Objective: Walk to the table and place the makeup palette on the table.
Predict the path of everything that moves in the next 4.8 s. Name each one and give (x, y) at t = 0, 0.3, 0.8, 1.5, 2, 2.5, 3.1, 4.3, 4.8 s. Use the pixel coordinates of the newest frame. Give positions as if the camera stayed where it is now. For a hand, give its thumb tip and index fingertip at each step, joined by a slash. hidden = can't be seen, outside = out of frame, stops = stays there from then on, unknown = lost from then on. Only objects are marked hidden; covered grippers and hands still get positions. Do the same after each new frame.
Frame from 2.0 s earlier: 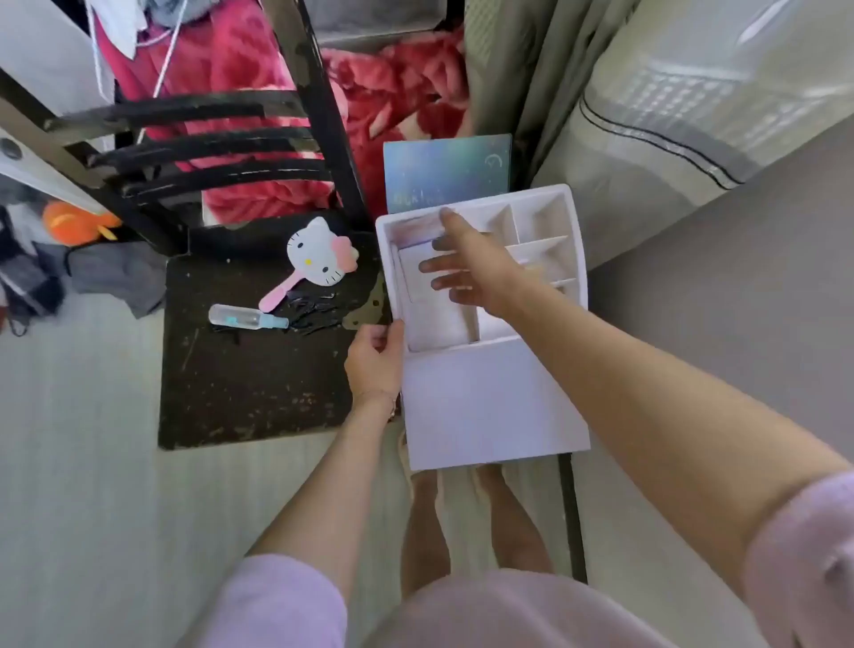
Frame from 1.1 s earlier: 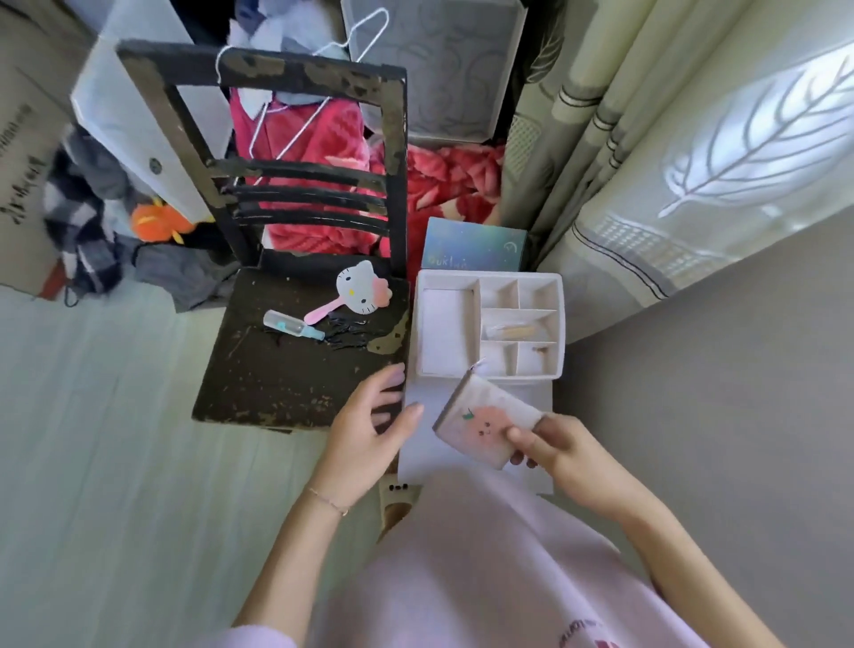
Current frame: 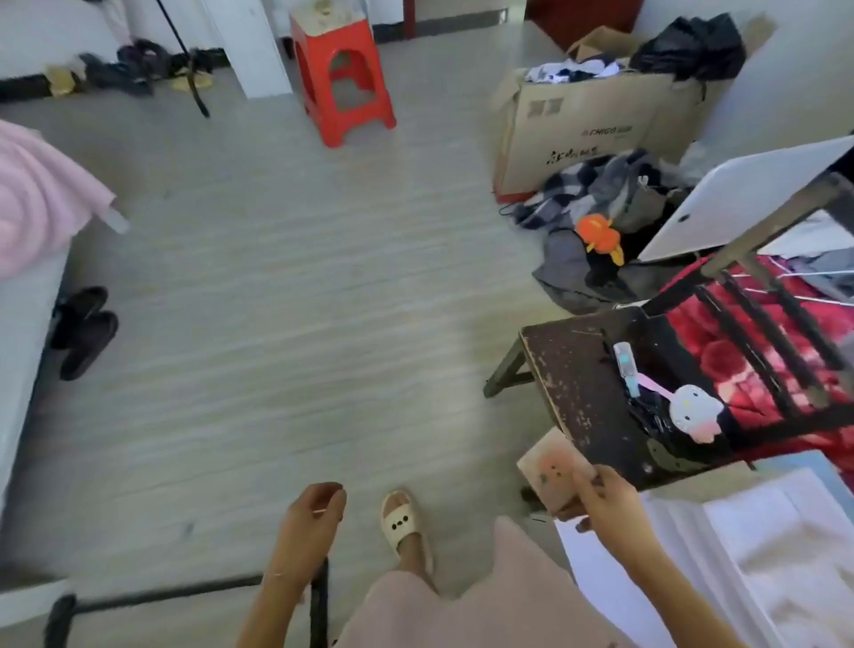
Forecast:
small peach-print notepad: (555, 469) (466, 394) (400, 251) (312, 116) (255, 66) (229, 21) outside outside outside
left hand: (341, 489)/(346, 487) (259, 468)/(268, 466) (229, 319)/(236, 313) (198, 174)/(205, 173) (144, 100)/(150, 101) (128, 31)/(135, 33) (85, 10)/(90, 11) outside outside
right hand: (575, 471)/(573, 480) (484, 398)/(483, 416) (411, 253)/(412, 260) (325, 118)/(317, 116) (265, 67)/(258, 67) (235, 18)/(232, 22) outside outside outside

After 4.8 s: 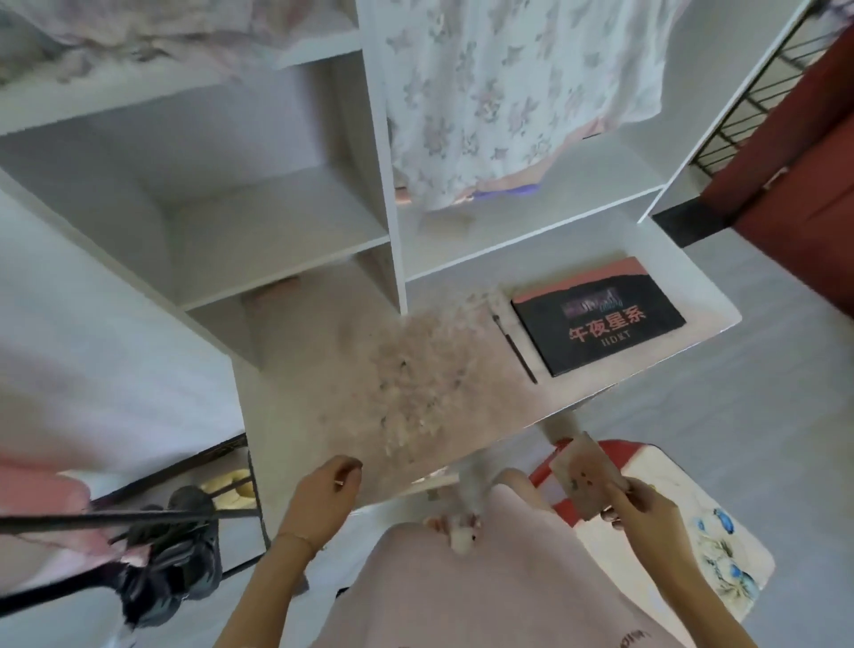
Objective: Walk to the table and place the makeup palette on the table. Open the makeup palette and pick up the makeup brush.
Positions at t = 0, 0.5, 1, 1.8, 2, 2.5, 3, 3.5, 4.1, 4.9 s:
small peach-print notepad: (587, 476) (602, 380) (559, 281) (527, 286) (542, 274) (551, 318) (540, 336) (532, 329) (472, 349) (471, 348)
large black eyeshadow palette: (598, 317) (598, 317) (598, 317) (598, 317) (598, 317) (598, 317) (598, 317) (598, 317) (598, 317) (614, 297)
left hand: (356, 468)/(365, 464) (467, 358)/(460, 337) (493, 309)/(461, 300) (478, 310)/(451, 303) (503, 291)/(476, 278) (537, 323)/(530, 302) (512, 329)/(513, 318) (512, 329)/(506, 330) (442, 342)/(440, 342) (552, 340)/(556, 324)
right hand: (607, 487)/(600, 498) (621, 375)/(613, 385) (573, 276)/(567, 263) (536, 282)/(532, 280) (548, 277)/(543, 275) (557, 283)/(543, 283) (537, 309)/(526, 303) (531, 305)/(530, 310) (545, 316)/(534, 313) (578, 337)/(554, 317)

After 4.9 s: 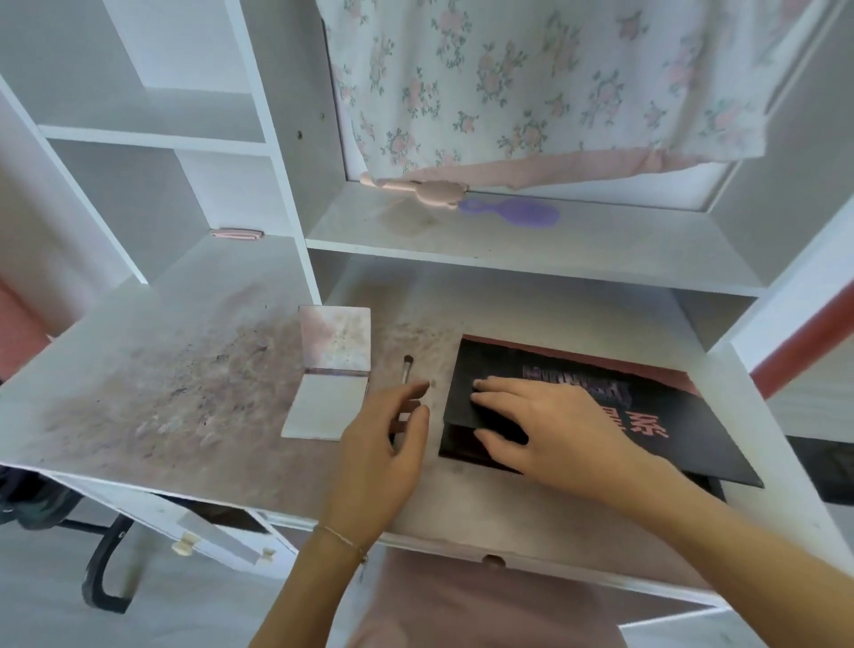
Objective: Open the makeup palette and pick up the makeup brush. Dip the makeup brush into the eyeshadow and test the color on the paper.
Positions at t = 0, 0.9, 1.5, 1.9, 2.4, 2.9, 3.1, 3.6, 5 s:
small peach-print notepad: (332, 373) (332, 373) (332, 373) (332, 373) (332, 373) (332, 373) (332, 373) (339, 373) (467, 374)
large black eyeshadow palette: (587, 414) (568, 432) (568, 442) (573, 457) (561, 418) (567, 389) (612, 382) stops
thin black makeup brush: (403, 381) (403, 381) (403, 381) (403, 381) (403, 381) (403, 381) (403, 381) (380, 418) (598, 350)
left hand: (425, 407)/(438, 382) (449, 324)/(467, 346) (466, 366)/(462, 316) (474, 368)/(456, 317) (508, 379)/(493, 334) (502, 343)/(499, 314) (440, 354)/(448, 324) (316, 360)/(299, 334) (444, 340)/(447, 346)
right hand: (468, 426)/(457, 381) (504, 309)/(493, 270) (505, 382)/(492, 327) (525, 400)/(519, 351) (528, 378)/(538, 337) (527, 335)/(522, 321) (489, 343)/(477, 330) (394, 385)/(391, 383) (570, 348)/(562, 349)

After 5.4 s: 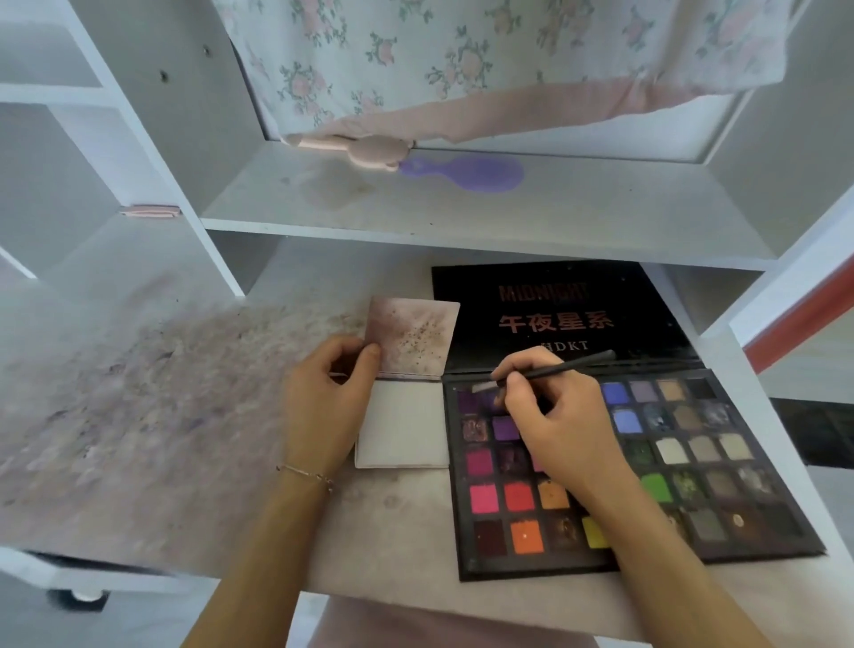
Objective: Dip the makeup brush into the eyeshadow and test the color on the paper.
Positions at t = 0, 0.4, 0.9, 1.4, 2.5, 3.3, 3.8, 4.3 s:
thin black makeup brush: (540, 371) (532, 380) (545, 370) (441, 367) (426, 378) (433, 371) (557, 352) (578, 393)
left hand: (373, 343)/(385, 348) (373, 345)/(383, 356) (378, 342)/(388, 354) (368, 327)/(376, 333) stops
right hand: (507, 374)/(490, 382) (495, 382)/(485, 393) (506, 369)/(489, 371) (408, 366)/(404, 372) (393, 381)/(385, 386) (401, 370)/(386, 367) (515, 345)/(492, 345) (530, 386)/(521, 391)

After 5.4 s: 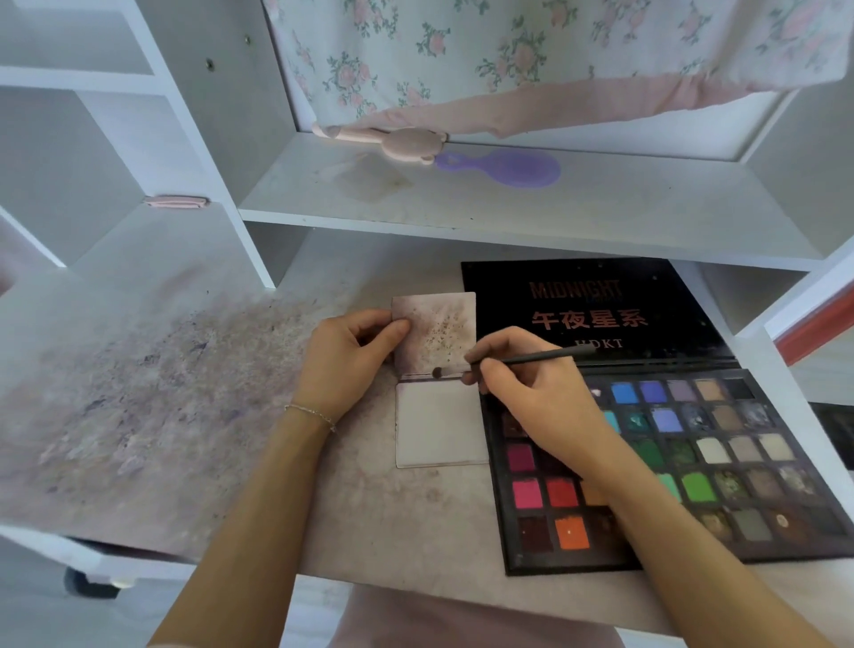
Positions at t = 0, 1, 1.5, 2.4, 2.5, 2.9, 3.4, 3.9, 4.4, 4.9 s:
thin black makeup brush: (514, 359) (472, 364) (472, 369) (472, 368) (470, 365) (488, 352) (643, 352) (647, 380) (650, 379) (565, 356)
right hand: (475, 361)/(462, 361) (439, 368)/(435, 372) (439, 374)/(435, 376) (440, 372)/(432, 372) (439, 369)/(433, 371) (454, 355)/(444, 354) (591, 344)/(580, 344) (603, 378)/(596, 382) (604, 378)/(597, 382) (526, 362)/(530, 360)

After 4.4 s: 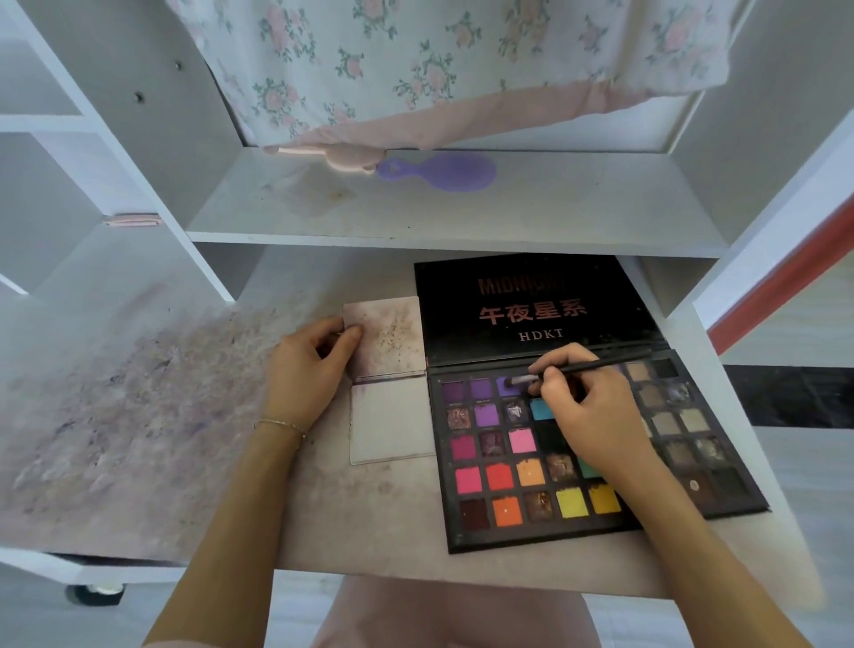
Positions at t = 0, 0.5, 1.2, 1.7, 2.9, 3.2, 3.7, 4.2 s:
thin black makeup brush: (576, 367) (497, 352) (424, 359) (420, 361) (421, 364) (431, 353) (508, 337) (611, 356)
right hand: (539, 368)/(529, 373) (465, 359)/(464, 359) (399, 362)/(396, 366) (395, 366)/(394, 370) (396, 367)/(393, 373) (406, 354)/(394, 354) (470, 337)/(457, 334) (572, 358)/(563, 361)

